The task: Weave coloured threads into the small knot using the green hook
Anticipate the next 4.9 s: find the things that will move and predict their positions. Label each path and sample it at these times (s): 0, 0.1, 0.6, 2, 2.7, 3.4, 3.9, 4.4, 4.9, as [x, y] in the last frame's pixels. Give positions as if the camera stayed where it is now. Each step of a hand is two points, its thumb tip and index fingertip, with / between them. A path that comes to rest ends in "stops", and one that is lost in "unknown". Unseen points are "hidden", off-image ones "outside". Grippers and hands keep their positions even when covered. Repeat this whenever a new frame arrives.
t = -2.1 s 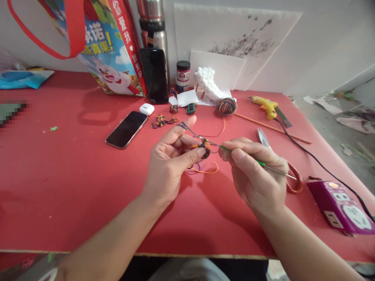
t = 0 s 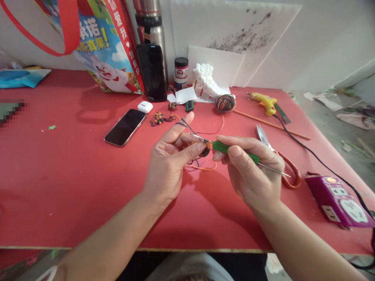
green crochet hook: [236, 153] [234, 153] [225, 161] [235, 162] [238, 162] [239, 162] [239, 162] [243, 157] [235, 147]
small multicoloured thread knot: [204, 148] [203, 149] [203, 152] [188, 144] [188, 145] [185, 148] [184, 148] [186, 149] [202, 142]
left hand: [209, 141]/[195, 117] [207, 143]/[193, 115] [209, 145]/[197, 124] [191, 141]/[186, 121] [191, 140]/[187, 123] [190, 142]/[190, 123] [190, 142]/[191, 122] [193, 144]/[193, 123] [209, 142]/[201, 125]
right hand: [226, 150]/[219, 140] [225, 150]/[219, 140] [213, 162]/[210, 143] [220, 161]/[216, 146] [220, 161]/[216, 147] [222, 161]/[217, 150] [219, 162]/[214, 152] [232, 157]/[227, 148] [230, 142]/[224, 137]

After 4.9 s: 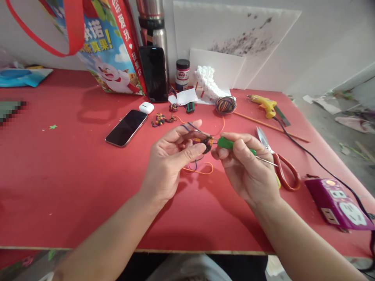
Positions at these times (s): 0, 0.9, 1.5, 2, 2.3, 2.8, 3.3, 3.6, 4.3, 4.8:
green crochet hook: [237, 148] [234, 148] [232, 153] [234, 153] [233, 153] [232, 154] [228, 157] [230, 152] [243, 156] [245, 151]
small multicoloured thread knot: [204, 144] [206, 144] [200, 146] [196, 142] [197, 144] [196, 141] [204, 147] [203, 148] [206, 159] [203, 155]
left hand: [211, 143]/[203, 126] [215, 150]/[204, 128] [214, 146]/[202, 127] [211, 146]/[198, 126] [214, 150]/[199, 128] [207, 147]/[200, 124] [216, 147]/[201, 128] [211, 146]/[201, 131] [209, 160]/[218, 139] [207, 160]/[215, 134]
right hand: [232, 143]/[226, 138] [231, 143]/[222, 137] [226, 148]/[220, 141] [226, 146]/[220, 140] [226, 145]/[217, 140] [224, 145]/[216, 141] [221, 149]/[214, 143] [227, 145]/[217, 140] [236, 140]/[229, 151] [236, 137]/[234, 144]

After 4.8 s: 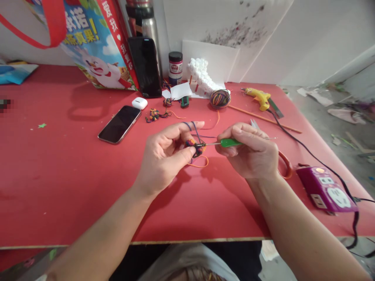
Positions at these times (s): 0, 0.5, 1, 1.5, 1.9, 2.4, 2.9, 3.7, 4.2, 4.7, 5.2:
green crochet hook: [236, 142] [235, 142] [235, 142] [227, 155] [219, 168] [223, 151] [220, 154] [221, 155] [214, 163] [215, 163] [222, 155]
small multicoloured thread knot: [195, 148] [193, 146] [192, 145] [188, 144] [187, 143] [193, 144] [193, 142] [190, 139] stops
left hand: [199, 152]/[206, 126] [195, 148]/[201, 125] [194, 148]/[197, 125] [188, 143]/[196, 131] [189, 144]/[191, 124] [198, 143]/[195, 122] [195, 140]/[191, 124] [190, 134]/[189, 121] [189, 138]/[188, 122] [197, 134]/[193, 121] [194, 137]/[192, 130]
right hand: [227, 129]/[226, 136] [227, 128]/[224, 136] [225, 129]/[222, 137] [216, 144]/[206, 153] [205, 153]/[199, 159] [214, 139]/[205, 149] [211, 144]/[202, 151] [208, 149]/[200, 151] [199, 157]/[193, 145] [201, 155]/[194, 144] [210, 148]/[201, 149]

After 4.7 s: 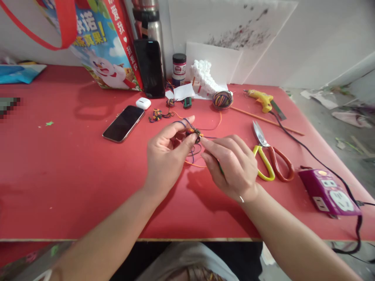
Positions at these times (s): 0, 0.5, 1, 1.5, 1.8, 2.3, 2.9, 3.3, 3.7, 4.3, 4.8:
green crochet hook: [217, 162] [224, 155] [237, 149] [231, 147] [228, 141] [228, 141] [223, 144] [224, 141] [223, 148] [223, 143] [215, 149]
small multicoloured thread knot: [195, 136] [193, 138] [194, 141] [206, 149] [201, 139] [206, 142] [201, 145] [204, 141] [201, 146] [201, 140] [199, 138]
left hand: [200, 134]/[196, 121] [196, 137]/[195, 130] [197, 139]/[200, 121] [210, 146]/[208, 131] [209, 142]/[206, 126] [208, 137]/[201, 127] [213, 148]/[203, 120] [209, 140]/[204, 120] [212, 144]/[203, 120] [206, 134]/[197, 115] [206, 136]/[195, 124]
right hand: [203, 154]/[197, 143] [212, 147]/[203, 148] [225, 138]/[216, 145] [228, 131]/[220, 139] [227, 127]/[217, 133] [225, 126]/[214, 133] [223, 131]/[213, 137] [226, 128]/[215, 133] [222, 137]/[210, 139] [225, 131]/[211, 132] [207, 146]/[200, 136]

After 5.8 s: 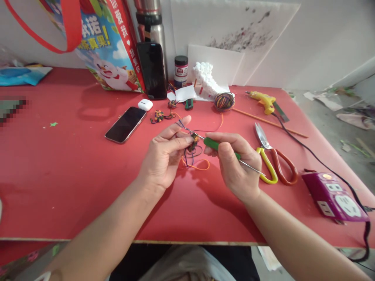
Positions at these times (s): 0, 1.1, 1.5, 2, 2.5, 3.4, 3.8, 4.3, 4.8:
green crochet hook: [223, 149] [226, 152] [227, 152] [229, 152] [227, 146] [225, 146] [223, 150] [231, 145] [242, 149]
small multicoloured thread knot: [193, 141] [187, 139] [185, 139] [184, 140] [200, 144] [201, 144] [202, 143] [204, 150] [204, 158]
left hand: [195, 138]/[190, 123] [191, 135]/[186, 118] [189, 137]/[185, 118] [188, 137]/[187, 119] [204, 141]/[199, 121] [207, 140]/[197, 124] [210, 142]/[196, 125] [210, 150]/[207, 126] [210, 159]/[214, 139]
right hand: [220, 142]/[208, 138] [219, 145]/[209, 139] [219, 147]/[210, 139] [224, 146]/[213, 140] [232, 133]/[216, 136] [218, 140]/[213, 134] [213, 144]/[208, 137] [231, 131]/[217, 139] [231, 134]/[228, 145]

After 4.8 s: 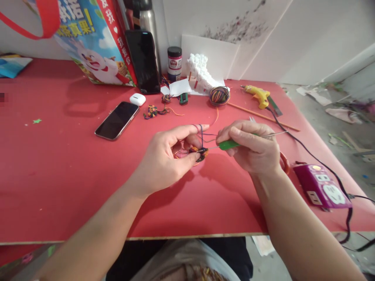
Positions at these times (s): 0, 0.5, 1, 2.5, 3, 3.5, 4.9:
green crochet hook: [236, 143] [238, 140] [229, 147] [229, 142] [223, 142] [219, 138] [218, 144]
small multicoloured thread knot: [199, 153] [196, 148] [192, 143] [189, 141] [201, 144] [197, 137] [192, 135]
left hand: [205, 154]/[208, 134] [197, 148]/[202, 126] [195, 142]/[195, 125] [190, 138]/[194, 123] [205, 141]/[203, 122] [205, 137]/[195, 116] [195, 132]/[187, 113]
right hand: [225, 128]/[222, 140] [227, 126]/[224, 135] [217, 136]/[208, 145] [216, 130]/[210, 139] [222, 126]/[212, 138] [220, 123]/[208, 131] [212, 137]/[203, 132]

